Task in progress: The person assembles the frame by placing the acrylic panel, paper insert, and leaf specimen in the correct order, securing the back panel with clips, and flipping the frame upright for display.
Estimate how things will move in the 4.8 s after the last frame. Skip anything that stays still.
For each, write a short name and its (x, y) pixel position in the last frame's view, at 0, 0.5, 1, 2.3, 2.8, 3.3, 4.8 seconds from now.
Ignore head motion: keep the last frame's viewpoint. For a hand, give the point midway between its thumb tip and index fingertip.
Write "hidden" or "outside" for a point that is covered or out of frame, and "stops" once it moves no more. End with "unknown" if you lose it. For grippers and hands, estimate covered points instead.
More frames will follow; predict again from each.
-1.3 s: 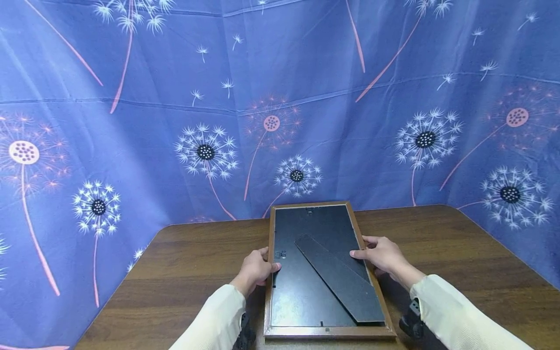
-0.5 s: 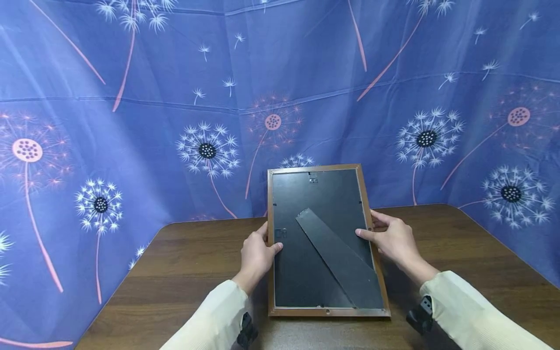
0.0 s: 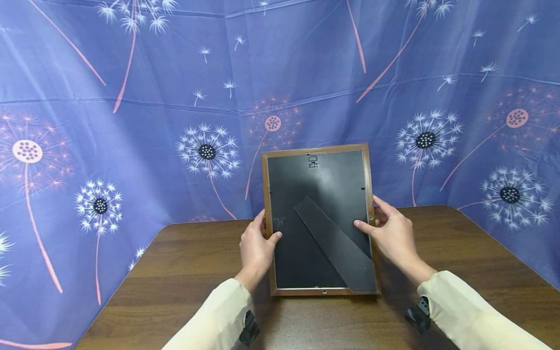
wooden picture frame with leaves: (320, 221) (319, 212) (320, 206) (323, 204) (323, 205) (322, 203) (326, 201)
left hand: (277, 223) (276, 216) (277, 211) (277, 162) (283, 164) (282, 167) (283, 169)
right hand: (372, 210) (373, 203) (375, 198) (377, 195) (378, 196) (375, 195) (350, 252)

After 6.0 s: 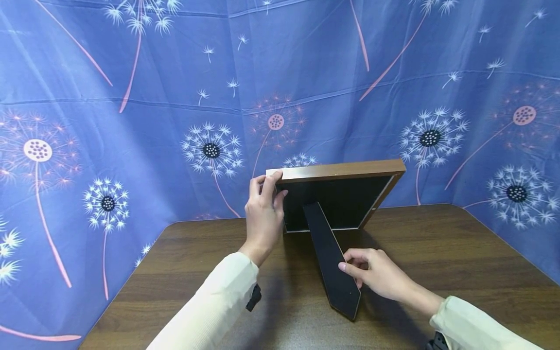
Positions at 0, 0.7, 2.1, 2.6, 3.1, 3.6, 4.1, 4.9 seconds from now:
left hand: (288, 180) (289, 186) (274, 188) (277, 194) (288, 195) (288, 199) (292, 208) (305, 219)
right hand: (347, 271) (347, 273) (413, 178) (406, 175) (411, 172) (410, 163) (385, 175) (396, 167)

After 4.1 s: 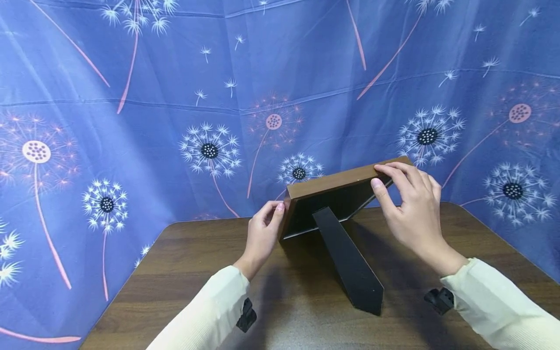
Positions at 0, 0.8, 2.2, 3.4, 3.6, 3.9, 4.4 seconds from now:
wooden picture frame with leaves: (338, 201) (339, 204) (339, 207) (337, 209) (338, 210) (336, 211) (331, 224)
left hand: (290, 207) (303, 218) (320, 236) (335, 244) (334, 245) (337, 248) (320, 242)
right hand: (381, 174) (392, 166) (375, 181) (372, 192) (372, 193) (375, 190) (385, 181)

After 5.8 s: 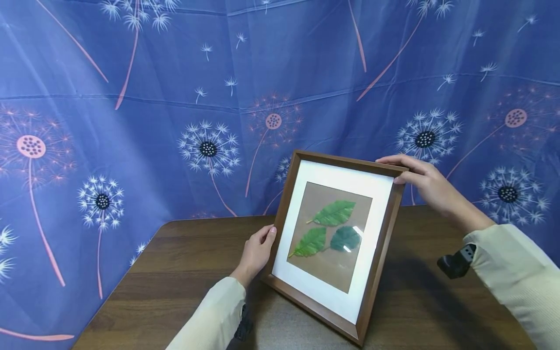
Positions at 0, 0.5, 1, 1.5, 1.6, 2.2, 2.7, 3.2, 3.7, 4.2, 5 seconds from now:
wooden picture frame with leaves: (330, 235) (330, 235) (330, 236) (330, 236) (330, 236) (329, 232) (326, 228) (324, 226) (323, 226) (323, 222) (319, 211)
left hand: (279, 227) (280, 228) (280, 227) (280, 228) (279, 229) (277, 232) (277, 237) (276, 244) (278, 267) (278, 263) (277, 249)
right hand: (392, 166) (392, 174) (406, 203) (402, 213) (402, 212) (394, 199) (385, 190) (381, 210) (389, 269) (385, 266) (378, 252)

